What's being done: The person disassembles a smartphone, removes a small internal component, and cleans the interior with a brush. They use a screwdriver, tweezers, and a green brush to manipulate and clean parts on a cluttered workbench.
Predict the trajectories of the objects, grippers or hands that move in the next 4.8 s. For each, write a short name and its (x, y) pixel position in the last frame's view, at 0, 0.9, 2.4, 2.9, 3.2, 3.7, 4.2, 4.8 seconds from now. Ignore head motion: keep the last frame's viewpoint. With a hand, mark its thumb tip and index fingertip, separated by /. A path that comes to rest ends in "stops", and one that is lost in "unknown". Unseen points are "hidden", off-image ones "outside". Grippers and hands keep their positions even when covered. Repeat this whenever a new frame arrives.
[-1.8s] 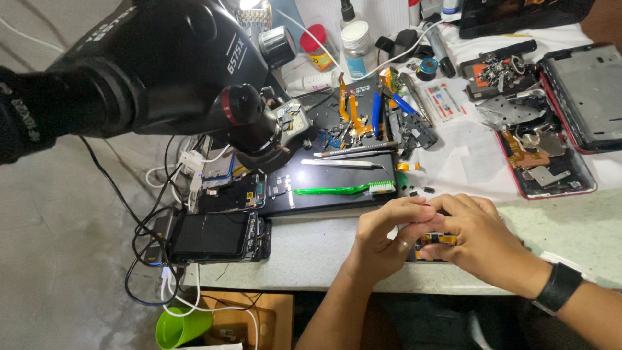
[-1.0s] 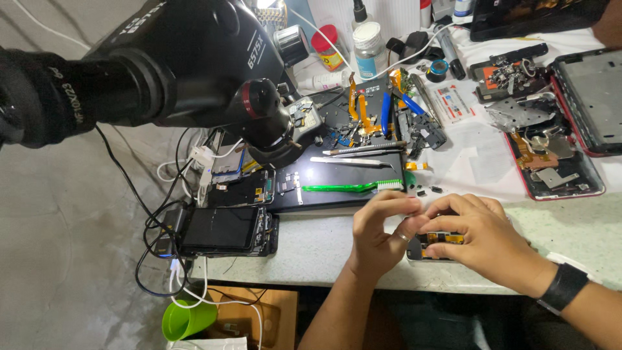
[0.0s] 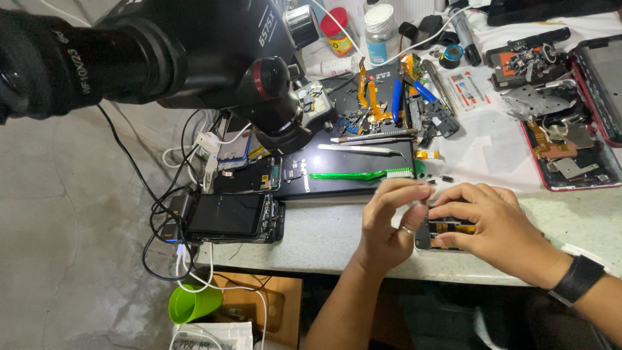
silver screwdriver with red cap: (424, 201) (419, 204) (420, 199) (419, 196) (419, 196) (381, 209) (390, 214) (393, 216)
left hand: (425, 205)/(420, 194) (430, 206)/(422, 187) (428, 196)/(406, 177) (426, 193)/(401, 173) (426, 192)/(400, 173) (373, 207)/(354, 189) (391, 214)/(377, 205) (398, 216)/(382, 211)
right hand: (433, 246)/(430, 215) (435, 236)/(433, 220) (442, 227)/(445, 222) (441, 232)/(445, 224) (440, 231)/(450, 224) (431, 238)/(434, 220) (428, 247)/(423, 202) (430, 248)/(429, 207)

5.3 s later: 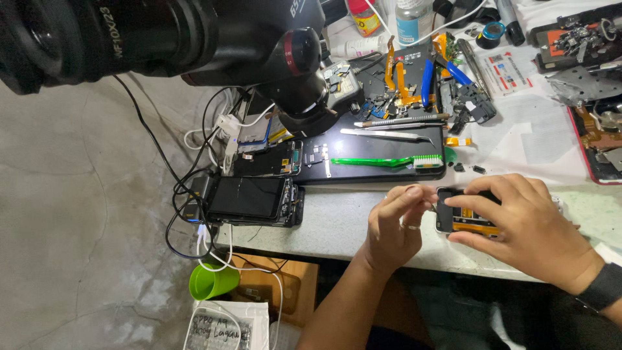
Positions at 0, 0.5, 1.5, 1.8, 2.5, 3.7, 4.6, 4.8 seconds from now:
silver screwdriver with red cap: (427, 201) (449, 193) (444, 190) (444, 190) (435, 191) (433, 193) (437, 189) (430, 191)
left hand: (427, 199)/(417, 189) (451, 199)/(447, 176) (448, 199)/(440, 181) (450, 204)/(443, 178) (452, 198)/(442, 174) (446, 200)/(435, 181) (436, 199)/(430, 177) (443, 196)/(426, 174)

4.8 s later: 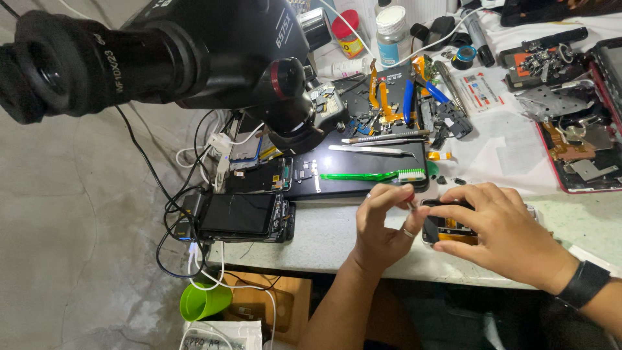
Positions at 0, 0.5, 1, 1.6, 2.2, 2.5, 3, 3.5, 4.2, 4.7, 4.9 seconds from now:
silver screwdriver with red cap: (412, 202) (402, 197) (407, 195) (421, 202) (404, 198) (414, 210) (426, 213) (431, 217) (433, 222) stops
left hand: (425, 206)/(407, 187) (412, 199)/(382, 174) (416, 200)/(380, 177) (435, 210)/(401, 186) (404, 196)/(377, 174) (425, 214)/(406, 195) (435, 218)/(425, 199) (443, 225)/(434, 207) (436, 228)/(430, 209) (433, 229)/(429, 209) (438, 231)/(434, 212)
right hand: (437, 250)/(428, 209) (437, 250)/(429, 212) (455, 228)/(455, 221) (455, 234)/(468, 232) (440, 253)/(440, 219) (445, 251)/(441, 223) (444, 249)/(436, 223) (453, 252)/(440, 229) (453, 253)/(436, 234) (450, 253)/(439, 233) (450, 252)/(439, 230)

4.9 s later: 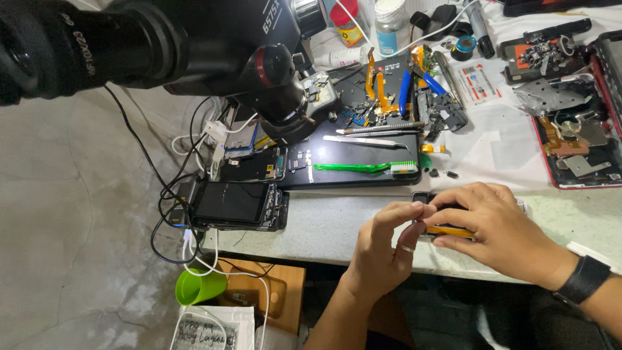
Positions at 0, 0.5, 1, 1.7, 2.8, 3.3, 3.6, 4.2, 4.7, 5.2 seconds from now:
opened smartphone frame with orange flex cables: (455, 224) (460, 224) (462, 224) (470, 224) (466, 225) (464, 224) (468, 222) (463, 226) (465, 227) (454, 231)
silver screwdriver with red cap: (418, 218) (426, 216) (423, 218) (423, 214) (422, 216) (424, 216) (420, 214) (420, 217) (400, 218) (388, 205)
left hand: (423, 224)/(418, 204) (428, 223)/(428, 204) (427, 216)/(425, 200) (431, 214)/(423, 196) (426, 214)/(421, 199) (432, 213)/(424, 196) (429, 213)/(415, 196) (433, 224)/(416, 204) (416, 220)/(383, 201) (393, 202)/(359, 181)

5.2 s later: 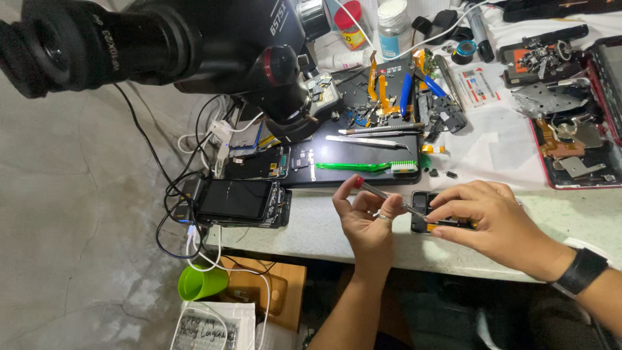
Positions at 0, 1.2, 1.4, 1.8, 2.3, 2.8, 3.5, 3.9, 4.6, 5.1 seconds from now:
opened smartphone frame with orange flex cables: (453, 220) (447, 214) (441, 214) (443, 210) (443, 210) (441, 212) (452, 220) stops
silver screwdriver with red cap: (391, 200) (393, 198) (375, 197) (372, 200) (373, 200) (373, 200) (399, 205) (472, 135) (497, 122) (497, 122)
thin metal pry tool: (379, 133) (379, 133) (379, 133) (379, 133) (379, 133) (379, 133) (379, 133) (379, 133) (379, 133) (412, 126)
left hand: (396, 197)/(362, 177) (408, 199)/(371, 177) (366, 191)/(339, 179) (362, 193)/(336, 183) (364, 194)/(337, 182) (365, 195)/(337, 182) (398, 205)/(371, 186) (391, 200)/(377, 189) (369, 161)/(365, 158) (394, 129)/(393, 130)
right hand: (438, 236)/(433, 223) (433, 230)/(437, 215) (434, 239)/(429, 193) (447, 245)/(445, 177) (448, 248)/(453, 177) (447, 244)/(453, 188) (429, 233)/(427, 208) (492, 161)/(496, 144) (479, 158)/(480, 149) (435, 183)/(459, 185)

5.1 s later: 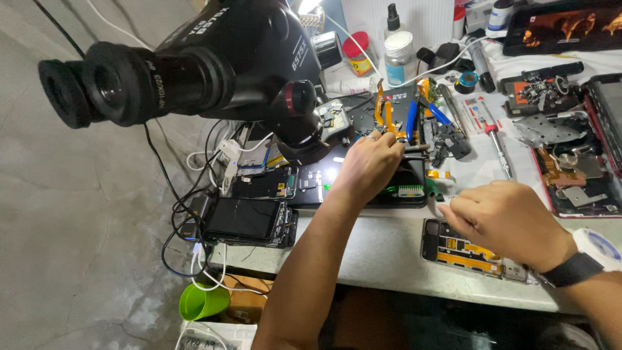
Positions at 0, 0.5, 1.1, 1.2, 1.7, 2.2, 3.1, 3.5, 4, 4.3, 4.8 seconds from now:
opened smartphone frame with orange flex cables: (473, 253) (473, 253) (461, 256) (462, 261) (450, 277) (454, 278) (465, 265) (463, 263) (461, 263) (459, 261) (451, 259)
thin metal pry tool: (412, 153) (397, 181) (375, 222) (379, 221) (367, 227) (379, 248) (397, 250) (396, 255) (398, 266) (408, 285) (422, 280)
left hand: (395, 155)/(394, 156) (403, 150)/(399, 149) (374, 221)/(371, 216) (379, 225)/(374, 216) (385, 230)/(383, 225) (396, 245)/(392, 240) (418, 249)/(417, 244) (420, 250)/(419, 244) (419, 253)/(418, 249) (424, 269)/(428, 258) (434, 265)/(438, 250)
right hand: (437, 212)/(461, 215) (439, 218)/(463, 216) (466, 273)/(454, 221) (469, 285)/(458, 227) (449, 295)/(461, 247) (467, 268)/(460, 232) (465, 268)/(460, 232) (464, 268)/(460, 232) (464, 270)/(458, 233) (462, 265)/(452, 228) (450, 261)/(444, 225)

